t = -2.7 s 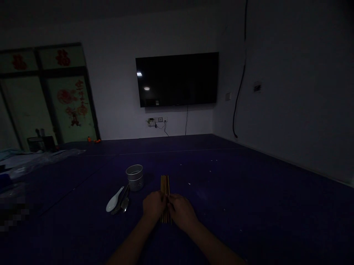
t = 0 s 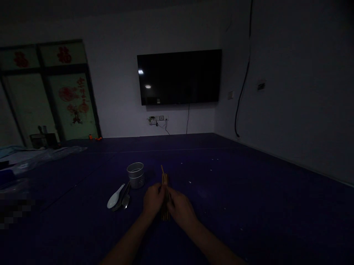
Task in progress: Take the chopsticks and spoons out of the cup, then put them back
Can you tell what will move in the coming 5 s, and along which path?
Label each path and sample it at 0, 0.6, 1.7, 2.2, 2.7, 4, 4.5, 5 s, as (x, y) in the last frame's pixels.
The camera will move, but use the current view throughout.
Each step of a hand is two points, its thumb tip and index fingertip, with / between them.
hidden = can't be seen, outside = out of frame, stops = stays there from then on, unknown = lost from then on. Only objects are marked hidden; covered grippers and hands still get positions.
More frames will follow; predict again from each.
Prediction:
left hand: (165, 183)/(165, 193) (160, 189)/(159, 196) (162, 193)/(160, 197) (162, 189)/(159, 193) (162, 193)/(161, 197) (162, 191)/(162, 194) (163, 192)/(162, 195) (165, 193)/(163, 195)
right hand: (170, 202)/(163, 187) (171, 200)/(162, 196) unknown

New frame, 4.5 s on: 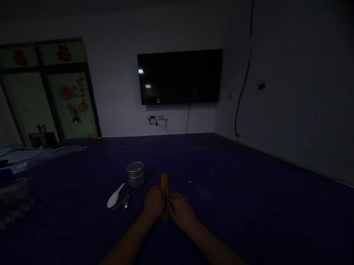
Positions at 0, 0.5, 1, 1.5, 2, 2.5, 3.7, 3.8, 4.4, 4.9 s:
left hand: (162, 192)/(162, 194) (165, 193)/(163, 195) (164, 192)/(161, 194) (164, 193)/(161, 197) (166, 193)/(163, 198) (165, 183)/(164, 192) (159, 191)/(157, 196) stops
right hand: (169, 204)/(162, 199) (171, 204)/(163, 199) (173, 202)/(169, 202) (176, 203)/(170, 196) (176, 202)/(170, 199) (172, 199)/(163, 192) (170, 203)/(162, 199) stops

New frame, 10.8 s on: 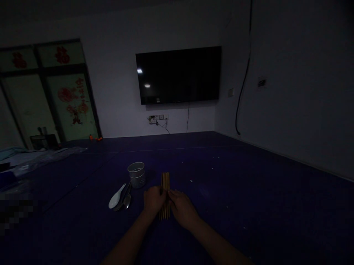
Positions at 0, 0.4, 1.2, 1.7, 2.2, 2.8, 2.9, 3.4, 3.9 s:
left hand: (165, 190)/(163, 194) (165, 190)/(164, 194) (165, 191)/(163, 194) (165, 191)/(163, 193) (165, 190)/(163, 194) (165, 190)/(163, 193) (165, 190)/(163, 193) (137, 185)/(136, 188) (119, 191)/(120, 191)

